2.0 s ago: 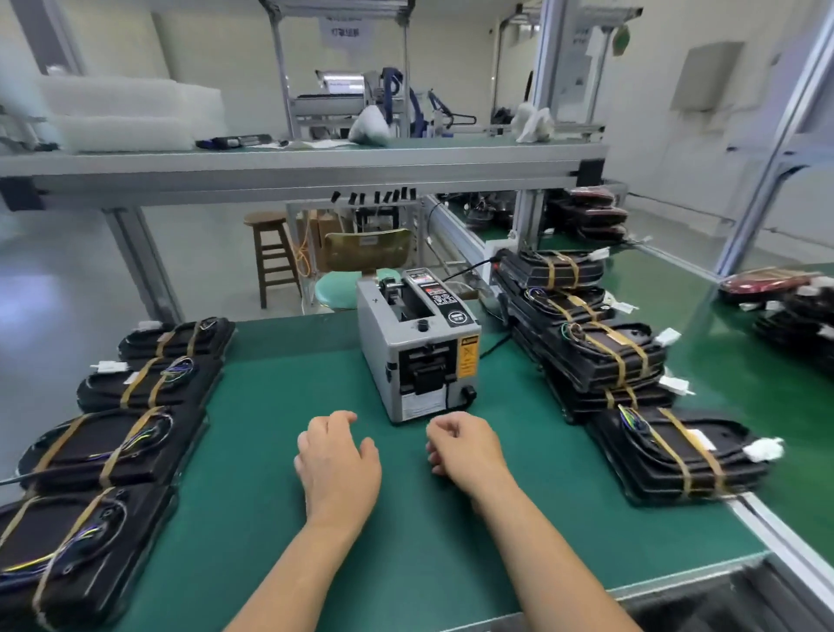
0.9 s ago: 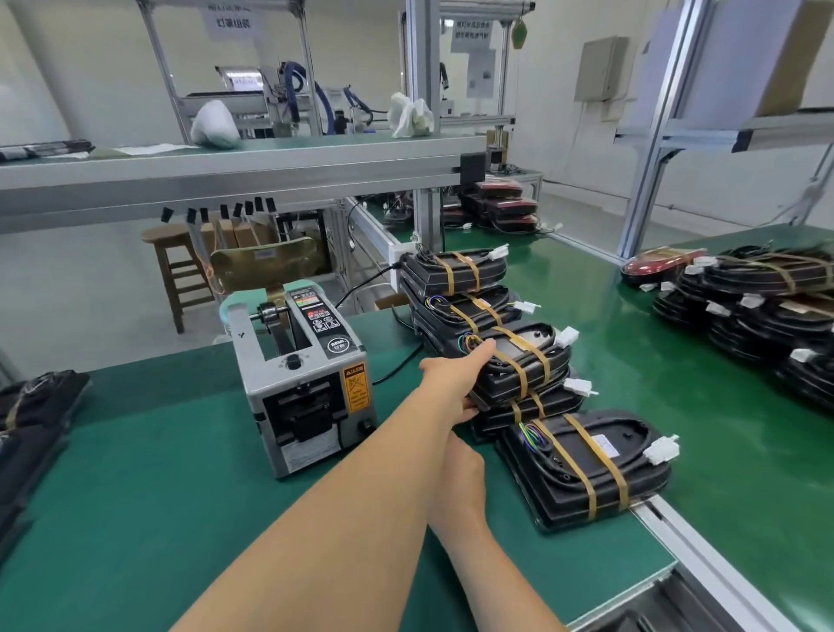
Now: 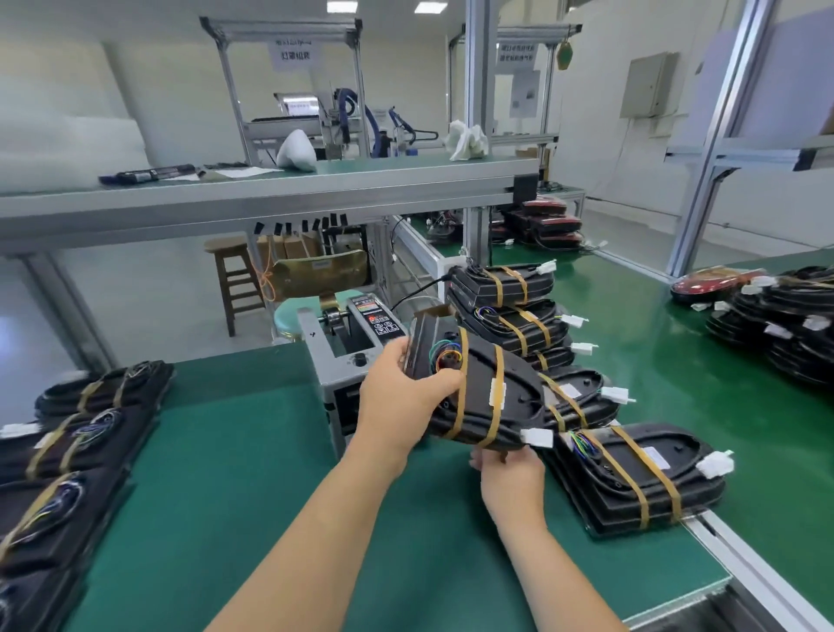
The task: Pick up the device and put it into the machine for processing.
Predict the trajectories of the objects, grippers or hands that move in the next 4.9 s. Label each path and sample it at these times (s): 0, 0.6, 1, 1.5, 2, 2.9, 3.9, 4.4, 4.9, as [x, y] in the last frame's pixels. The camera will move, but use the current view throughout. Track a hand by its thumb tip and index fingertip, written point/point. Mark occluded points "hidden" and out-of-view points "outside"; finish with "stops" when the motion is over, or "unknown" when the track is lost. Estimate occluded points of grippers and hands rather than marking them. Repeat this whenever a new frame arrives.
black lamp unit with cable and rubber bands: [474, 388] [287, 464] [208, 461] [205, 461] [199, 468] [179, 477] [177, 471] [186, 464] [184, 470]
left hand: [463, 375]/[448, 340] [312, 461]/[340, 382] [219, 406]/[207, 393] [187, 393]/[197, 417] [184, 388]/[190, 424] [190, 384]/[194, 400] [206, 399]/[185, 397] [205, 401]/[183, 397] [242, 385]/[232, 393]
right hand: [489, 452]/[477, 455] [323, 458]/[325, 407] [256, 448]/[267, 401] [393, 397]/[385, 402] [376, 402]/[379, 405] [226, 407]/[223, 409] [216, 410]/[210, 412] [280, 383]/[284, 373] [258, 399]/[240, 385]

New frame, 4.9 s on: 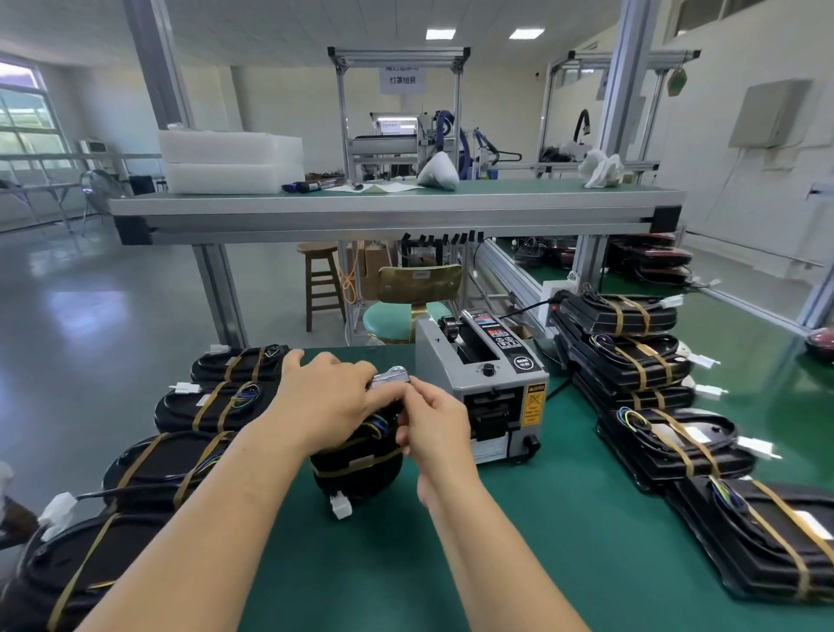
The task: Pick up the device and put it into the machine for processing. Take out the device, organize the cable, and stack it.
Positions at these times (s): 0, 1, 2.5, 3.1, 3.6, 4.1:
black lamp unit with cable and rubber bands: [365, 443] [380, 448] [395, 463] stops
left hand: [397, 378]/[378, 383] [367, 408]/[368, 380] [350, 457]/[339, 414] [350, 462]/[344, 415] [358, 465]/[345, 415] [334, 429]/[356, 439]
right hand: [404, 392]/[389, 377] [495, 411]/[496, 415] [334, 444]/[326, 445] [334, 447]/[326, 448] stops

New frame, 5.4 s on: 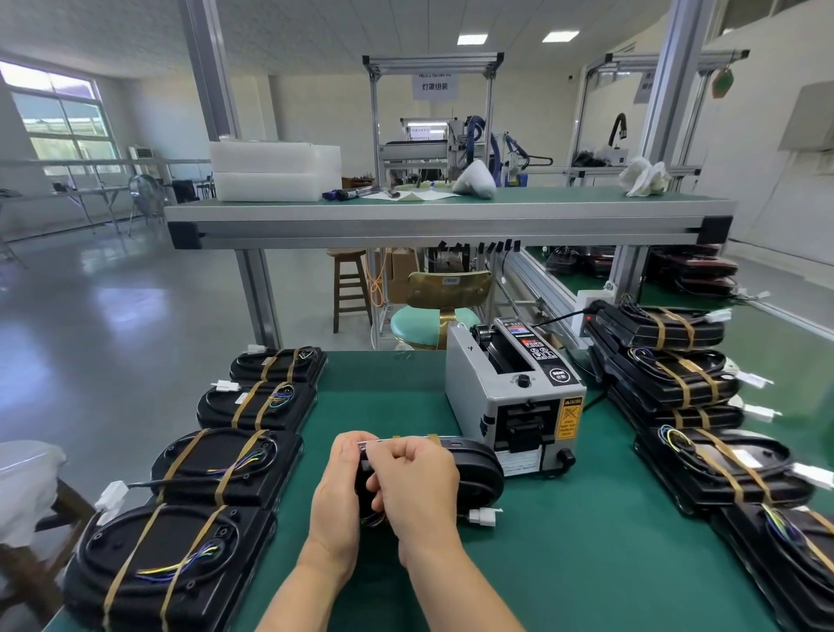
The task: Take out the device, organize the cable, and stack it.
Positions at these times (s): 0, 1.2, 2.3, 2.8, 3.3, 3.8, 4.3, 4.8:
left hand: [358, 439]/[384, 456] [360, 437]/[383, 460] [399, 434]/[434, 415] [442, 431]/[447, 429] [435, 424]/[438, 428] [434, 425]/[437, 441] [447, 429]/[437, 443] [489, 451]/[438, 448]
right hand: [371, 453]/[366, 470] [375, 454]/[367, 466] [535, 421]/[529, 427] [515, 425]/[520, 431] [463, 445]/[460, 446] [458, 449]/[451, 445] [522, 447]/[516, 443] [540, 421]/[536, 426]

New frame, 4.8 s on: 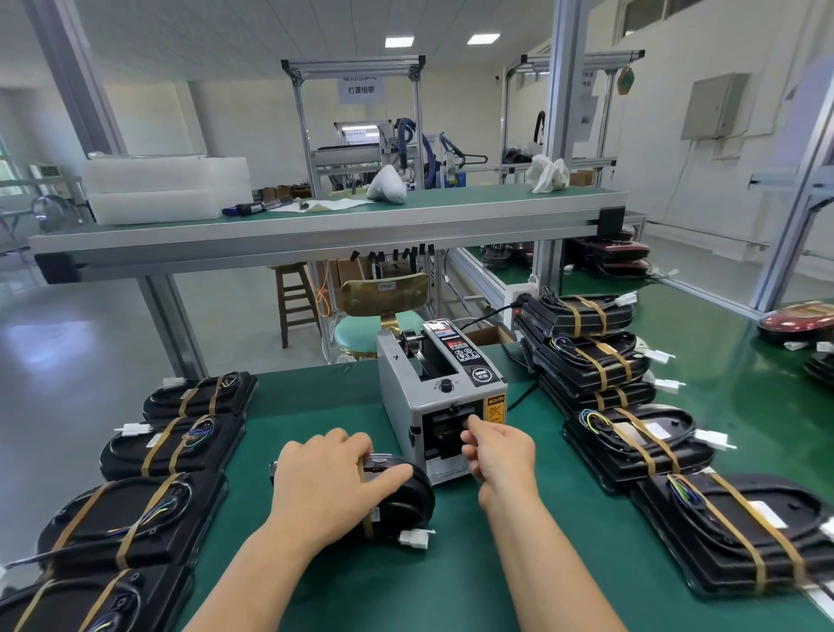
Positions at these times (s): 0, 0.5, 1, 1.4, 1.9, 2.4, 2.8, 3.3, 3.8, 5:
black lamp unit with cable and rubber bands: [358, 498] [353, 506] [373, 478] [376, 484] [377, 486] [378, 486] [378, 488] [380, 485] [377, 486] [372, 486]
left hand: [409, 465]/[364, 467] [413, 511]/[418, 460] [381, 488]/[383, 441] [377, 484]/[381, 431] [378, 482]/[382, 431] [377, 485]/[379, 428] [374, 486]/[387, 433] [378, 483]/[383, 435] [361, 481]/[374, 422] [386, 455]/[388, 394]
right hand: [467, 423]/[463, 428] [461, 429]/[455, 431] [428, 429]/[431, 435] [399, 435]/[403, 437] [389, 432]/[381, 435] [387, 419]/[394, 407] [386, 433]/[378, 443] [400, 434]/[396, 439] [393, 422]/[385, 409] [410, 429]/[399, 422]

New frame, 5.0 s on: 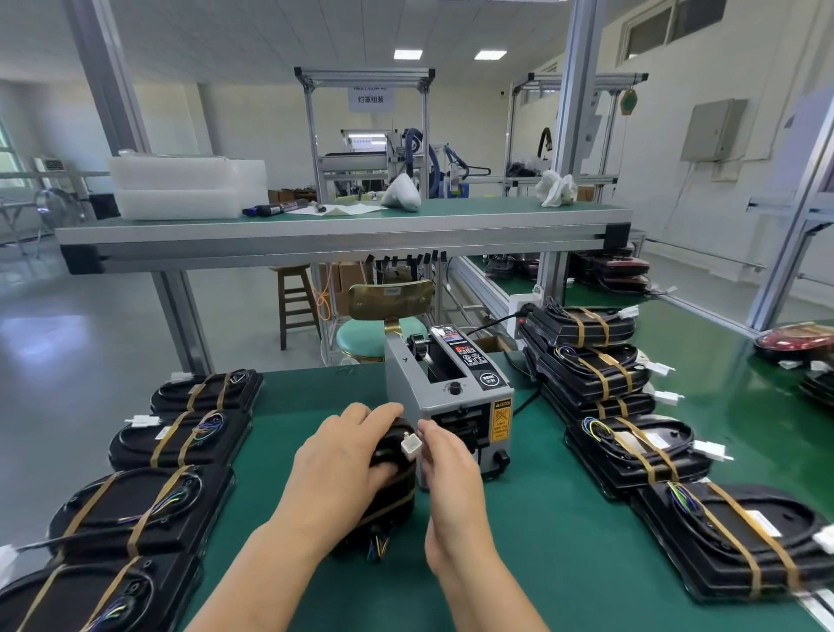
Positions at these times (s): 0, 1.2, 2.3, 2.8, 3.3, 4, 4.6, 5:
black lamp unit with cable and rubber bands: [383, 482] [370, 484] [424, 503] [426, 501] [427, 500] [428, 505] [433, 504] [438, 502]
left hand: [398, 453]/[401, 393] [326, 505]/[349, 440] [389, 538]/[389, 472] [389, 536]/[391, 472] [392, 460]/[397, 478] [403, 458]/[392, 484] [450, 469]/[446, 427] [464, 489]/[459, 438]
right hand: [421, 428]/[411, 421] [468, 432]/[461, 434] [407, 484]/[395, 477] [406, 486]/[392, 477] [404, 485]/[386, 473] [475, 431]/[472, 431] [462, 434]/[468, 440] [469, 433]/[465, 438]

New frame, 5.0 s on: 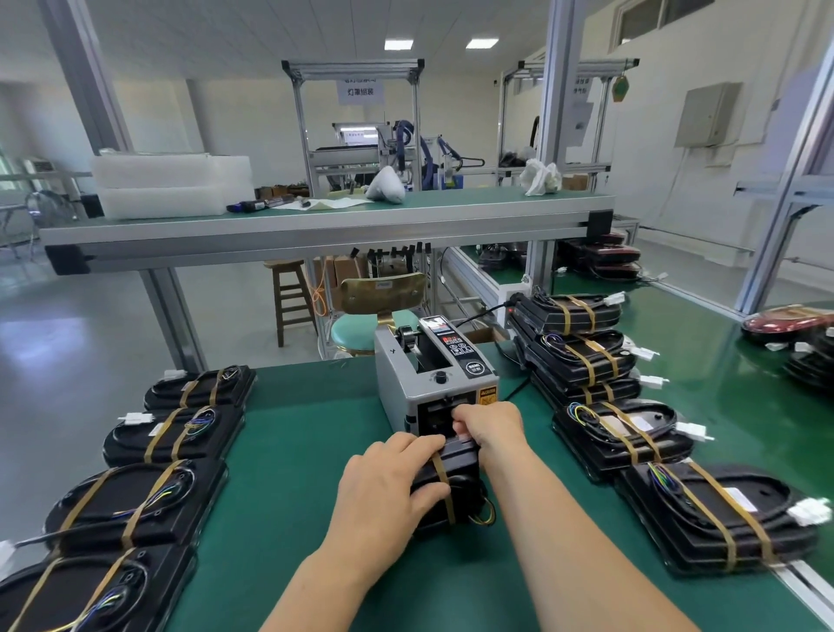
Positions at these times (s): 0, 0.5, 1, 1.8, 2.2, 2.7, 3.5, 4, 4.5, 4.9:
black lamp unit with cable and rubber bands: [424, 487] [426, 483] [427, 483] [428, 482] [431, 480] [433, 480] [420, 470] [407, 477] [402, 485] [355, 485]
left hand: [448, 474]/[444, 425] [442, 467]/[440, 419] [443, 464]/[446, 418] [444, 461]/[457, 418] [450, 460]/[461, 414] [446, 460]/[460, 415] [424, 466]/[429, 403] [396, 486]/[328, 439] [375, 520]/[358, 488] [323, 507]/[296, 480]
right hand: [456, 421]/[451, 425] [471, 422]/[476, 425] [470, 433]/[464, 438] [468, 437]/[469, 452] [465, 410]/[483, 419] [464, 417]/[465, 437] [436, 458]/[442, 442] [442, 455]/[450, 447] [438, 465]/[451, 452] [379, 519]/[415, 458]

